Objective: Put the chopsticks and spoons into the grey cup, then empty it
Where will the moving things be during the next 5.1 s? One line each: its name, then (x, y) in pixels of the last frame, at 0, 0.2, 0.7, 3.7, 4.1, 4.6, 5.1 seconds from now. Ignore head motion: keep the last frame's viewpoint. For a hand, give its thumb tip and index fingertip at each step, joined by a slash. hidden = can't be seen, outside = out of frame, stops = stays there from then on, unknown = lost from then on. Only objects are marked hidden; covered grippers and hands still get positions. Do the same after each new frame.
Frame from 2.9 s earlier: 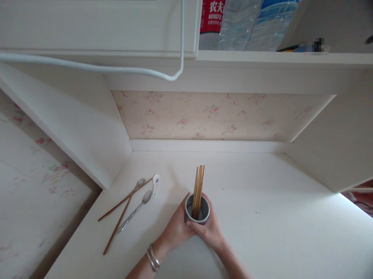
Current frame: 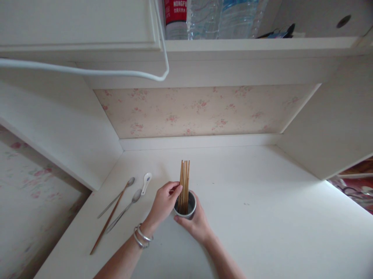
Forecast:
wooden chopstick: (107, 222) (107, 222) (107, 222) (196, 180) (193, 183) (187, 188) hidden
left hand: (182, 185)/(183, 184) (181, 186)/(183, 185) (181, 187)/(184, 187) (184, 226)/(185, 194) (187, 224)/(184, 194) (187, 224)/(185, 194) (181, 231)/(176, 196)
right hand: (177, 218)/(186, 190) (177, 217)/(185, 190) (176, 218)/(186, 191) (190, 193)/(197, 180) (190, 187)/(190, 185) (188, 197)/(189, 186) (179, 219)/(186, 195)

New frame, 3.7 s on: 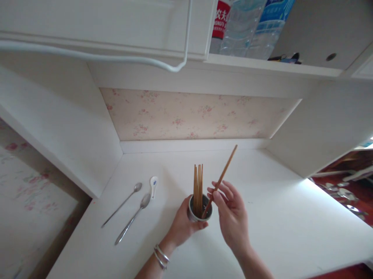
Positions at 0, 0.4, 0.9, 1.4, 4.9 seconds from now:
grey perforated metal cup: (199, 209) (200, 210) (201, 209) (202, 210) (201, 201)
wooden chopstick: (220, 181) (210, 185) (203, 189) hidden hidden
left hand: (210, 226)/(202, 196) (210, 224)/(200, 196) (210, 225)/(201, 195) (203, 232)/(192, 198) (208, 213)/(196, 191)
right hand: (217, 194)/(221, 181) (209, 189)/(206, 186) (207, 198)/(203, 188) (199, 221)/(202, 197) (131, 201)/(128, 203)

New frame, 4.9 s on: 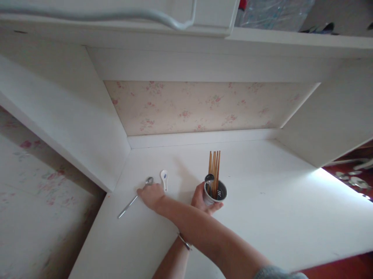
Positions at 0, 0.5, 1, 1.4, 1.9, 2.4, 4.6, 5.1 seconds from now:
grey perforated metal cup: (214, 193) (214, 193) (218, 193) (219, 193) (219, 193) (218, 192) hidden (223, 194)
long thin metal spoon: (136, 198) (130, 207) (228, 182) (235, 178) (226, 176) (225, 177) (227, 180) (227, 180)
white ceramic spoon: (164, 179) (164, 179) (164, 179) (164, 179) (164, 179) (164, 179) (181, 172) (224, 182)
left hand: (223, 204)/(209, 183) (222, 204)/(210, 183) (224, 203)/(213, 183) (225, 204)/(212, 183) (225, 203)/(211, 183) (224, 203)/(212, 183) (173, 167)/(171, 173) (215, 178)/(212, 180)
right hand: (144, 194)/(142, 196) (140, 194)/(133, 194) (232, 179)/(243, 183) (235, 175)/(235, 174) (224, 177)/(222, 178) (224, 176)/(224, 179) unknown

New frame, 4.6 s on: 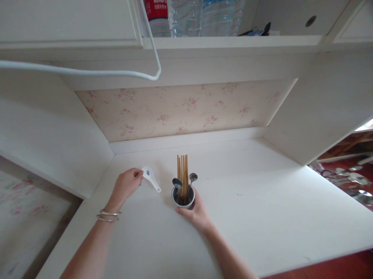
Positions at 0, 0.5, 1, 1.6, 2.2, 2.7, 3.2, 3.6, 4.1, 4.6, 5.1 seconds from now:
grey perforated metal cup: hidden (183, 198) (194, 189) (207, 178) (226, 166) stops
metal tablespoon: (178, 187) (178, 187) (178, 187) (206, 166) (229, 153) stops
long thin metal spoon: (191, 184) (191, 184) (191, 184) (217, 165) (239, 155) stops
white ceramic spoon: (150, 177) (179, 188) (183, 196) (209, 174) (230, 161) stops
bunch of wooden chopsticks: (183, 177) (183, 177) (183, 177) (213, 155) (236, 145) stops
left hand: (143, 172)/(142, 178) (171, 183)/(170, 185) (180, 193)/(181, 192) (169, 199)/(166, 206) (167, 201)/(166, 207) (166, 201)/(165, 207) (166, 202)/(165, 208) (164, 200)/(163, 209) (164, 201)/(166, 208) stops

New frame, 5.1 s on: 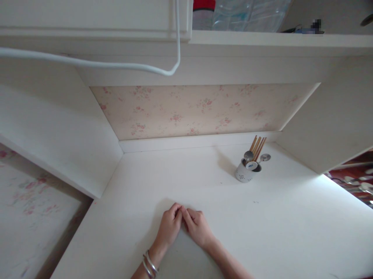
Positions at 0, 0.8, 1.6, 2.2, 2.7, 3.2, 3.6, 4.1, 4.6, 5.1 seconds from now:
grey perforated metal cup: (247, 171) (247, 171) (247, 171) (247, 171) (247, 171) (195, 236) (181, 244) (190, 240) (198, 243) (188, 244)
metal tablespoon: (248, 158) (248, 158) (248, 158) (248, 158) (246, 158) (181, 208) (162, 217) (163, 217) (169, 216) (167, 215)
long thin metal spoon: (261, 160) (261, 160) (261, 160) (261, 160) (259, 160) (190, 200) (171, 205) hidden hidden hidden
white ceramic spoon: (251, 166) (251, 166) (251, 166) (251, 166) (251, 166) (191, 211) (171, 215) (174, 214) (178, 214) (173, 207)
bunch of wooden chopsticks: (256, 150) (256, 150) (256, 150) (256, 150) (255, 149) (178, 196) (159, 204) (159, 208) (167, 208) (165, 206)
left hand: (183, 207)/(185, 214) (183, 207)/(185, 213) (183, 207)/(185, 214) (186, 207)/(185, 216) (183, 204)/(181, 213) (167, 184)/(169, 178) (162, 188)/(167, 185) (161, 190)/(167, 188) (170, 191)/(170, 187) (166, 191)/(168, 191)
right hand: (182, 209)/(185, 226) (182, 209)/(185, 226) (182, 209)/(185, 227) (227, 188)/(235, 186) (237, 171)/(248, 167) (194, 241)/(195, 220) (186, 243)/(185, 232) (194, 226)/(189, 230) (201, 220)/(195, 230) (194, 224)/(189, 235)

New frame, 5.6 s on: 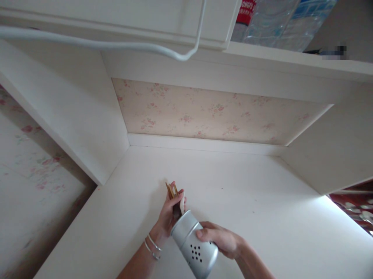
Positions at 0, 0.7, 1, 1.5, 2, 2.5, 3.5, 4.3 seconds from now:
grey perforated metal cup: (195, 244) (190, 239) (189, 234) (187, 226) (188, 219) (188, 216) (189, 227) (189, 227)
metal tablespoon: (168, 198) (166, 184) (158, 171) hidden hidden hidden (157, 173) (157, 173)
long thin metal spoon: hidden (170, 181) hidden hidden hidden hidden (158, 168) (158, 168)
white ceramic spoon: (182, 204) (162, 171) (154, 163) hidden hidden hidden (161, 152) (161, 152)
bunch of wooden chopsticks: (175, 200) (160, 181) (148, 165) (147, 155) (147, 156) (148, 156) (147, 160) (149, 165)
left hand: (182, 195)/(175, 183) (162, 159)/(156, 153) (155, 148)/(152, 140) (160, 152)/(169, 148) (161, 156)/(170, 152) (162, 155)/(172, 150) (158, 144)/(154, 142) (161, 153)/(162, 152)
right hand: (198, 234)/(186, 240) (195, 234)/(178, 234) (195, 229)/(177, 230) (194, 225)/(179, 229) (195, 223)/(178, 224) (195, 220)/(179, 221) (196, 226)/(178, 224) (196, 226)/(178, 221)

